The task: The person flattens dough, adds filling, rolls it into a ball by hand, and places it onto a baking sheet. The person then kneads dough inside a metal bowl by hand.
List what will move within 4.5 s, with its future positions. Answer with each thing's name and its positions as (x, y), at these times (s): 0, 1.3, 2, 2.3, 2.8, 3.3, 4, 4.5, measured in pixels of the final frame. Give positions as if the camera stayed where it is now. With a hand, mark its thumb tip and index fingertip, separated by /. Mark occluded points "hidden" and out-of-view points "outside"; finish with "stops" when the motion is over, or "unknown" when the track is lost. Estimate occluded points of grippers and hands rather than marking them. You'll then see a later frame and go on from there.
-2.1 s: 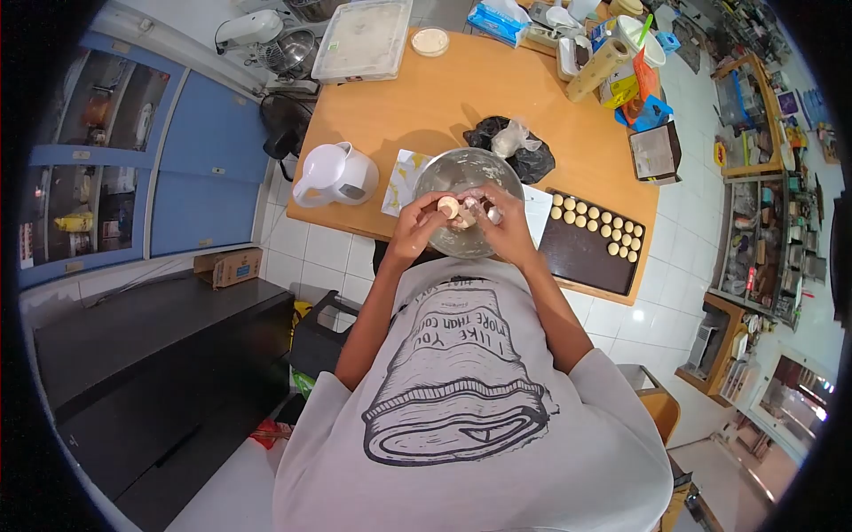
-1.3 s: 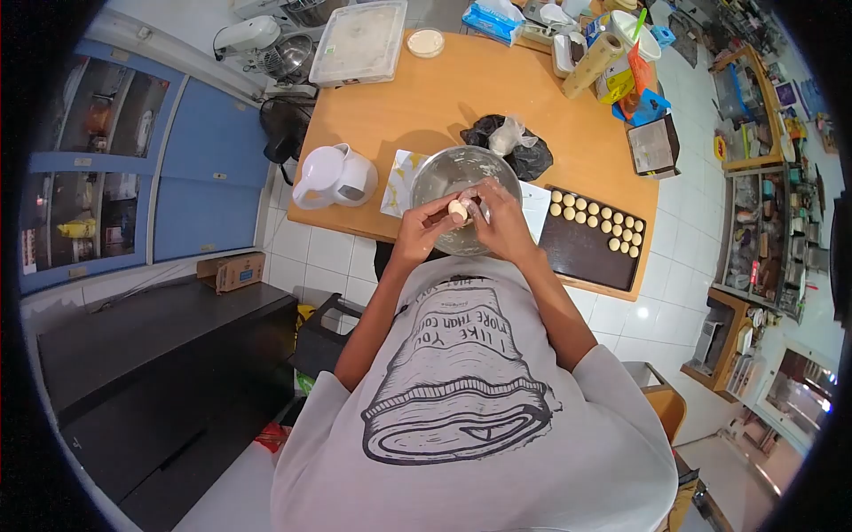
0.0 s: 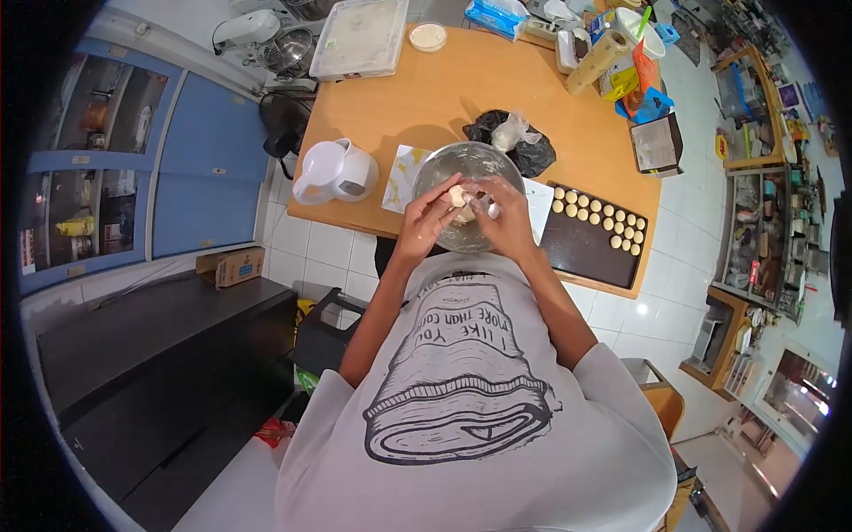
left hand: (445, 194)/(457, 178) (448, 198)/(454, 184) (441, 195)/(458, 198) (440, 191)/(458, 198) (442, 193)/(453, 190) (446, 195)/(451, 185) (447, 200)/(456, 184) (448, 200)/(458, 196)

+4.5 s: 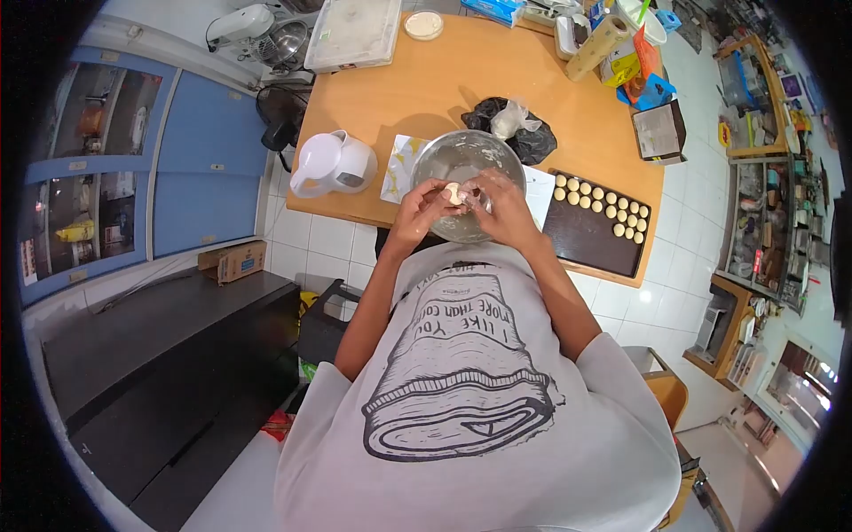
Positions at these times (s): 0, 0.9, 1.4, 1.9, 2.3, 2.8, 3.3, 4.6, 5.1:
left hand: (447, 190)/(457, 186) (446, 192)/(459, 191) (443, 195)/(457, 181) (451, 192)/(460, 182) (449, 193)/(460, 181) (444, 186)/(455, 179) (409, 168)/(459, 165) (436, 160)/(474, 130) (405, 150)/(441, 118)
right hand: (470, 197)/(467, 187) (474, 192)/(468, 179) (471, 199)/(465, 182) (470, 196)/(465, 182) (475, 194)/(467, 181) (468, 202)/(464, 176) (452, 211)/(451, 181) (428, 184)/(425, 143) (424, 199)/(404, 156)

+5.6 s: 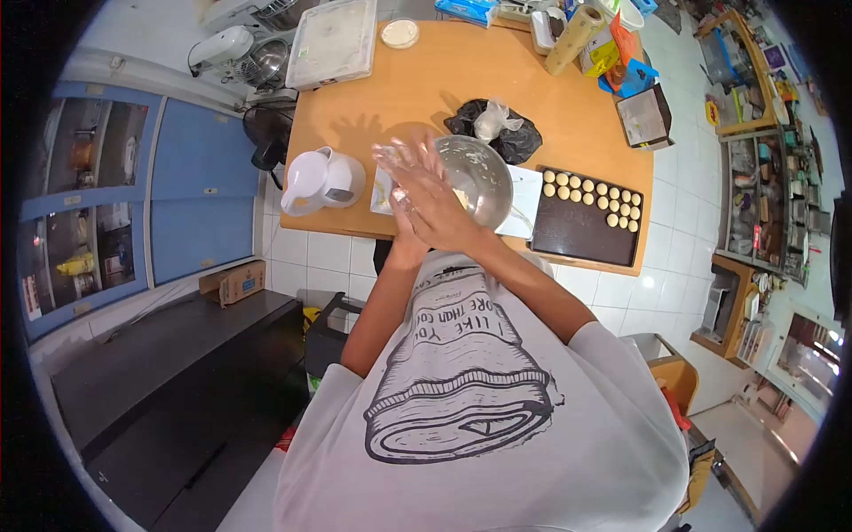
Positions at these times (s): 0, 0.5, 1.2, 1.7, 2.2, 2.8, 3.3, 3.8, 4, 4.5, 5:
left hand: (388, 170)/(411, 136) (398, 152)/(418, 120) (415, 152)/(443, 127) (409, 145)/(449, 126) (427, 163)/(462, 141) (424, 152)/(464, 137) (417, 151)/(455, 125) (409, 141)/(453, 123) (419, 150)/(460, 134) (420, 150)/(460, 140) (409, 144)/(447, 122)
right hand: (407, 202)/(389, 157) (403, 190)/(391, 142) (427, 167)/(419, 122) (418, 171)/(420, 123) (414, 179)/(413, 132) (412, 179)/(420, 129) (420, 172)/(434, 127) (427, 164)/(442, 122) (419, 176)/(422, 129) (412, 176)/(421, 128) (412, 175)/(424, 127)

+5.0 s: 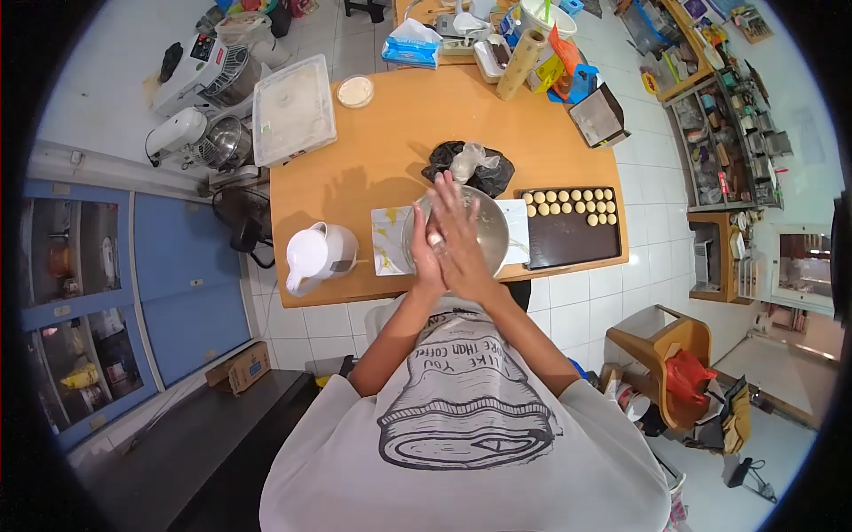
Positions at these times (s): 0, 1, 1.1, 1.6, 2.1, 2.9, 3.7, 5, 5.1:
left hand: (418, 209)/(444, 180) (425, 217)/(454, 192) (423, 216)/(451, 192) (434, 225)/(455, 187) (435, 215)/(456, 188) (444, 211)/(453, 180) (423, 205)/(454, 178) (441, 210)/(457, 185) (438, 206)/(454, 180)
right hand: (431, 239)/(431, 191) (432, 243)/(431, 194) (442, 229)/(442, 182) (445, 230)/(447, 182) (439, 240)/(433, 197) (434, 254)/(433, 206) (438, 236)/(437, 190) (454, 221)/(454, 177) (436, 243)/(431, 194)

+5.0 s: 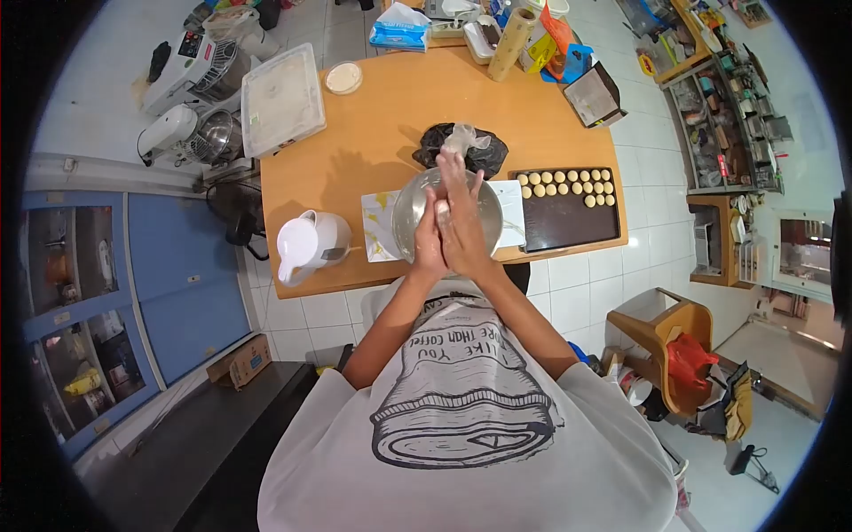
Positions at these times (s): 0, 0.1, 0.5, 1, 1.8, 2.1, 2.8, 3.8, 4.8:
left hand: (428, 191)/(445, 165) (425, 187)/(442, 160) (436, 191)/(447, 165) (423, 185)/(449, 161) (424, 198)/(445, 157) (419, 201)/(441, 165) (424, 200)/(447, 169) (407, 183)/(451, 163) (410, 183)/(443, 159)
right hand: (440, 202)/(440, 157) (422, 225)/(416, 175) (435, 211)/(434, 161) (419, 222)/(417, 172) (424, 226)/(417, 178) (426, 225)/(418, 179) (415, 230)/(411, 184) (442, 240)/(436, 215) (425, 208)/(414, 165)

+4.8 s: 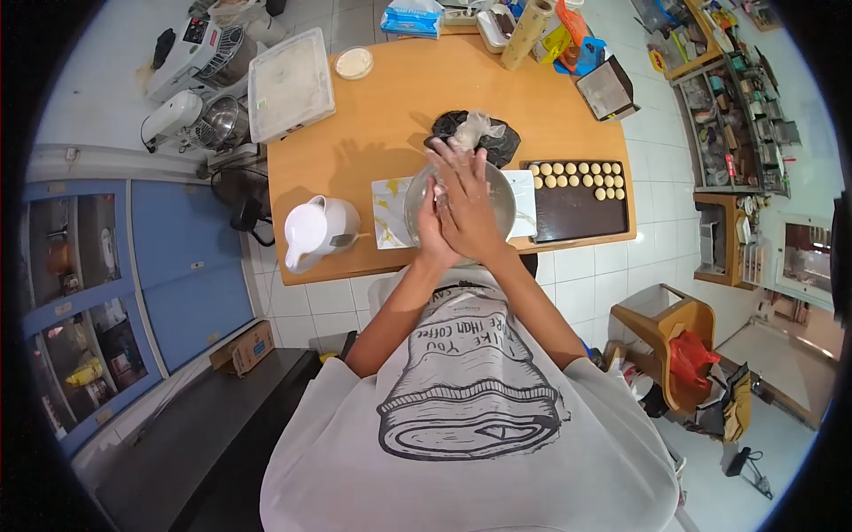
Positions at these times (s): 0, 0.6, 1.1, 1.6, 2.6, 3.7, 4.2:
left hand: (427, 170)/(460, 146) (420, 172)/(453, 145) (418, 178)/(451, 145) (429, 183)/(463, 154) (438, 177)/(462, 155) (425, 187)/(462, 160) (421, 183)/(457, 159)
right hand: (441, 195)/(432, 151) (435, 208)/(418, 163) (440, 199)/(430, 158) (444, 209)/(426, 167) (434, 217)/(419, 174) (441, 210)/(433, 165) (440, 210)/(435, 167)

